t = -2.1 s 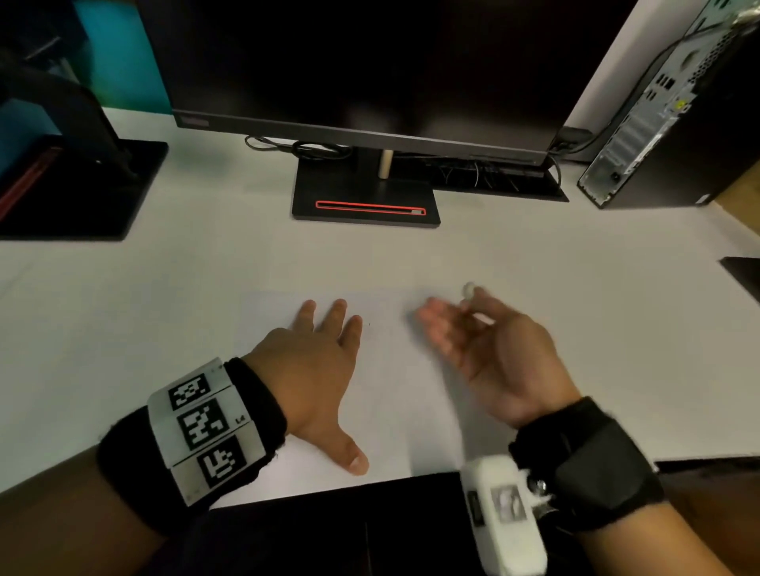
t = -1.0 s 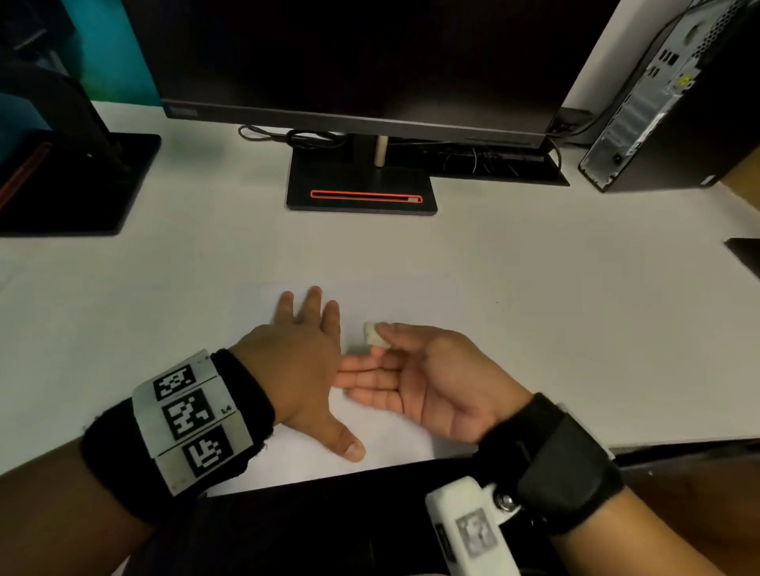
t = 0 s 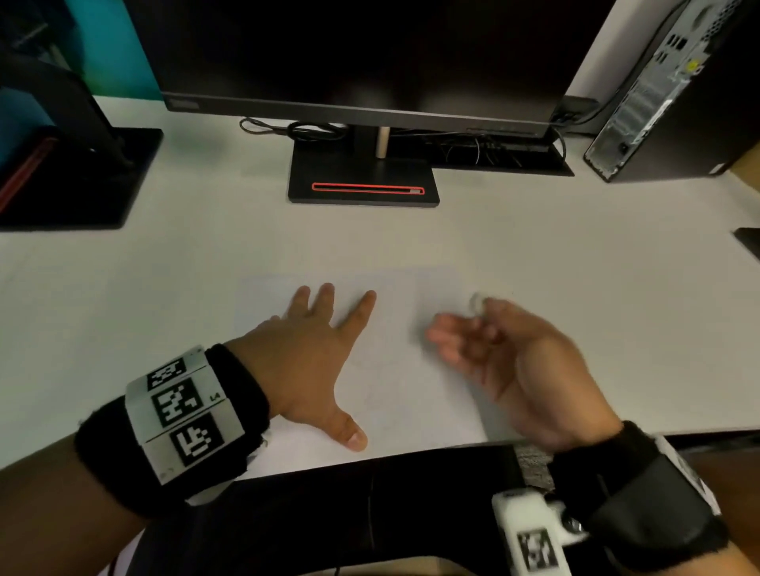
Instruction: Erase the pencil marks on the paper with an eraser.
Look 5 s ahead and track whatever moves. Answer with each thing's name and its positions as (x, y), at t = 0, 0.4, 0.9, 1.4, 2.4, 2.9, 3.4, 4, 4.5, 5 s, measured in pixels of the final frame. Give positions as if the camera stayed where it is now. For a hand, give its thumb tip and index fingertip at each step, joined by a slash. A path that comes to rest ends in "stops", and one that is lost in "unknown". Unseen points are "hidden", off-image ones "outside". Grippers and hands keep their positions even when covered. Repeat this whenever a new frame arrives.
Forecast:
small white eraser: (477, 304) (506, 281) (475, 248) (430, 237) (414, 374) (422, 360) (415, 382) (404, 382) (405, 366) (398, 366)
left hand: (359, 453)/(369, 294) (360, 452)/(361, 300) (382, 427)/(368, 310) (381, 429)/(354, 302) (375, 435)/(357, 302) (374, 431)/(354, 295) stops
right hand: (479, 305)/(473, 314) (503, 283)/(499, 293) (472, 247)/(474, 259) (429, 237)/(426, 253) (411, 372)/(429, 394) (417, 359)/(447, 385) (411, 380)/(450, 401) (402, 383)/(442, 397) (403, 366)/(442, 382) (397, 365)/(436, 379)

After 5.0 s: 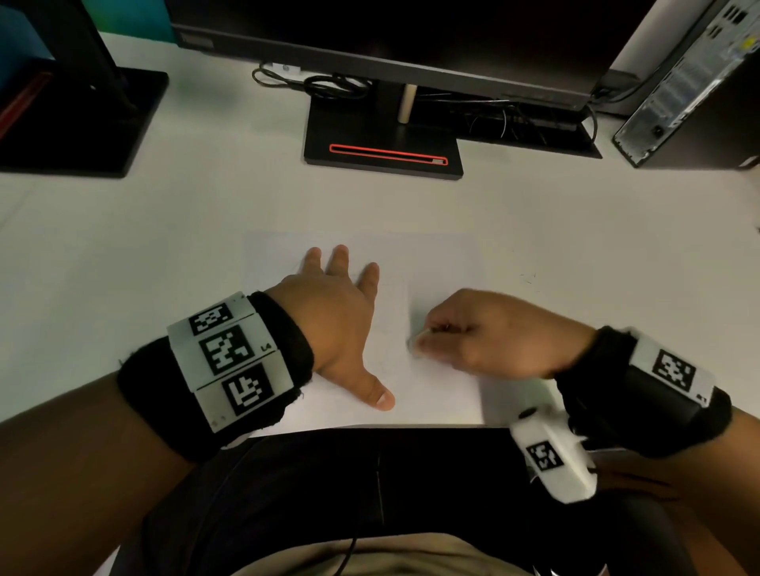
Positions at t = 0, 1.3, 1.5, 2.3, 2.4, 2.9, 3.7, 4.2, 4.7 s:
small white eraser: (417, 342) (420, 311) (421, 300) (407, 289) (402, 290) (406, 271) (401, 265) (404, 264) (400, 257)
right hand: (416, 340)/(457, 358) (416, 309)/(447, 329) (423, 294)/(454, 316) (405, 283)/(438, 305) (403, 283)/(434, 303) (405, 263)/(436, 285) (403, 259)/(434, 279) (404, 260)/(434, 280) (397, 254)/(424, 274)

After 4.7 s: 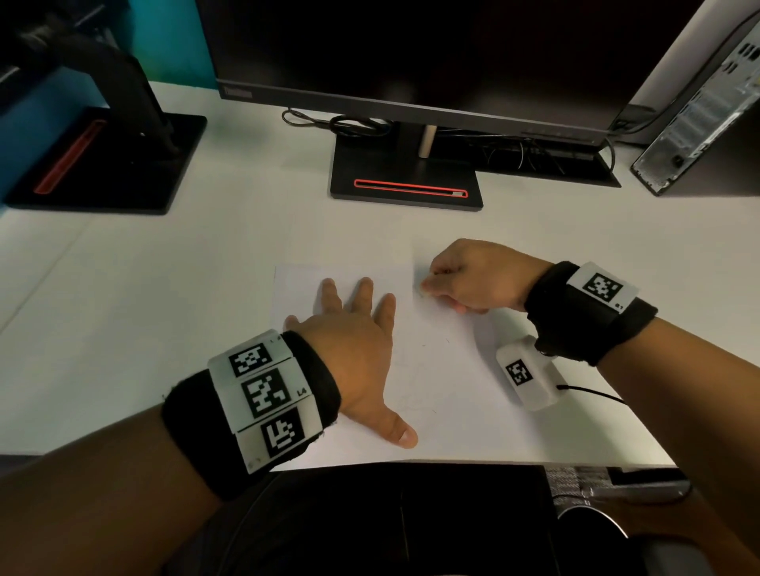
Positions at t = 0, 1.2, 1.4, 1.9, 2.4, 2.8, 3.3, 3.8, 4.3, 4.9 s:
small white eraser: (424, 290) (406, 310) (401, 304) (398, 298) (399, 300) (410, 308) (421, 310) (408, 322) (418, 347) (423, 334)
right hand: (421, 286)/(448, 306) (407, 301)/(439, 316) (404, 295)/(436, 311) (398, 291)/(431, 306) (399, 296)/(437, 306) (406, 312)/(445, 318) (417, 312)/(460, 315) (407, 321)/(448, 324) (414, 346)/(450, 346) (418, 337)/(455, 344)

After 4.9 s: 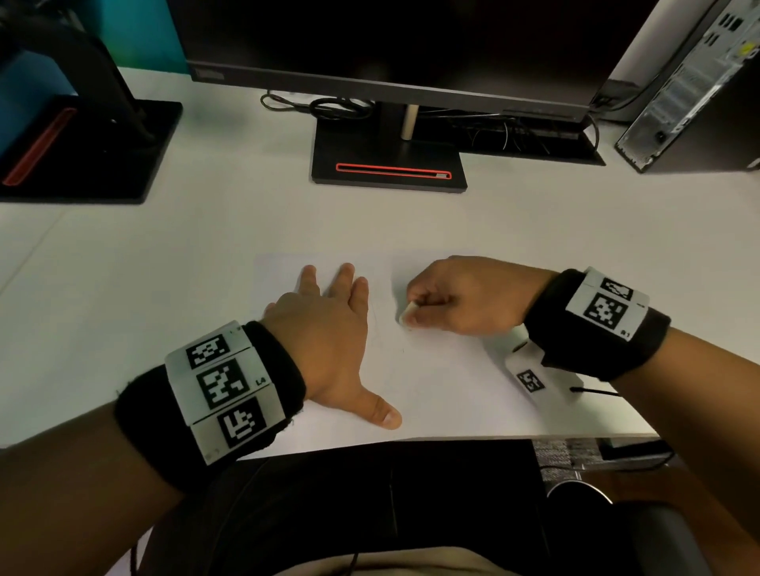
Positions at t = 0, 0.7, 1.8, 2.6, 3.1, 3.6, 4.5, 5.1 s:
small white eraser: (406, 315) (398, 362) (411, 367) (414, 385) (418, 384) (413, 378) (407, 351) (396, 337)
white paper sheet with pencil marks: (378, 342) (376, 339) (374, 336) (375, 335) (376, 327) stops
left hand: (398, 426)/(359, 280) (402, 418)/(359, 280) (350, 422)/(357, 284) (354, 423)/(392, 307) (362, 409)/(390, 297) stops
right hand: (401, 318)/(439, 324) (394, 360)/(427, 365) (407, 365)/(446, 368) (410, 383)/(448, 384) (416, 380)/(457, 380) (413, 377)/(453, 380) (402, 354)/(439, 361) (392, 344)/(433, 347)

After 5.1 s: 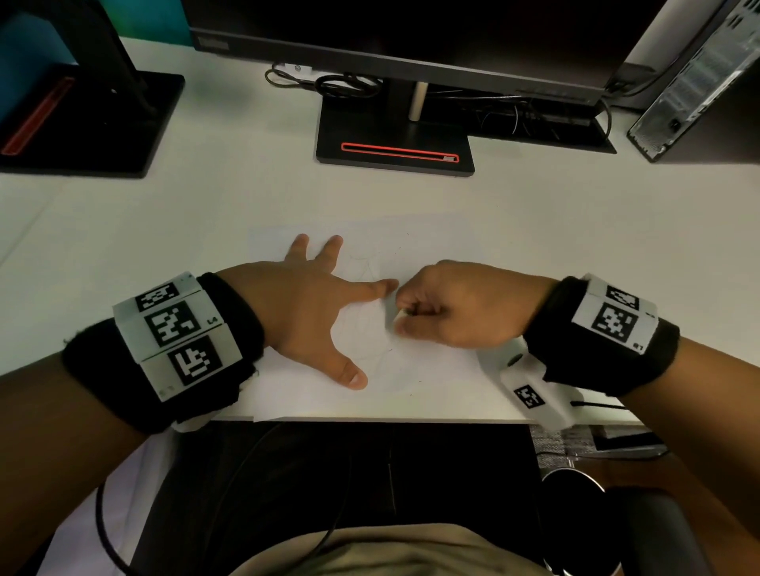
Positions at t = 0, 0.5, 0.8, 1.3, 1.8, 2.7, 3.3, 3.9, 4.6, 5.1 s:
small white eraser: (399, 319) (395, 309) (390, 300) (391, 291) (387, 288) (373, 301) (373, 284) (376, 253) (363, 265) (362, 251)
left hand: (362, 388)/(391, 277) (361, 390)/(390, 279) (361, 391)/(386, 281) (359, 389)/(354, 253) (360, 389)/(346, 254) stops
right hand: (395, 326)/(436, 330) (393, 313)/(424, 324) (387, 304)/(416, 318) (385, 293)/(423, 303) (383, 287)/(420, 298) (371, 297)/(410, 302) (372, 277)/(408, 288) (373, 250)/(407, 265) (364, 257)/(399, 270) (362, 247)/(397, 259)

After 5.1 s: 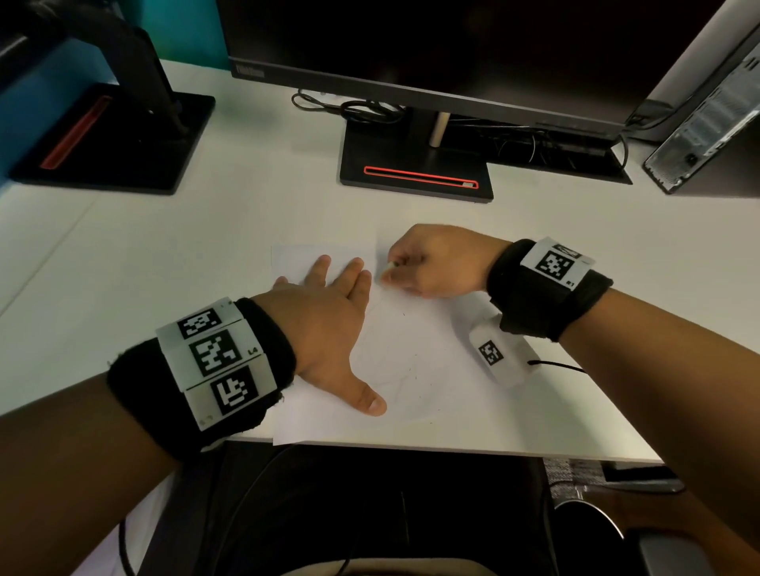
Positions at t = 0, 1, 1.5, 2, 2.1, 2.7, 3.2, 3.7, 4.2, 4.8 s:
small white eraser: (384, 274) (386, 256) (389, 259) (390, 256) (379, 269) (377, 250) (368, 253) (360, 262) (365, 277) (374, 269)
left hand: (382, 414)/(363, 275) (381, 414)/(363, 274) (381, 414)/(363, 273) (369, 386)/(334, 259) stops
right hand: (384, 271)/(418, 283) (384, 253)/(413, 273) (386, 259)/(412, 277) (391, 250)/(410, 272) (384, 262)/(409, 279) (374, 247)/(398, 266) (365, 249)/(388, 268) (356, 256)/(382, 274) (361, 271)/(389, 286) (370, 267)/(400, 280)

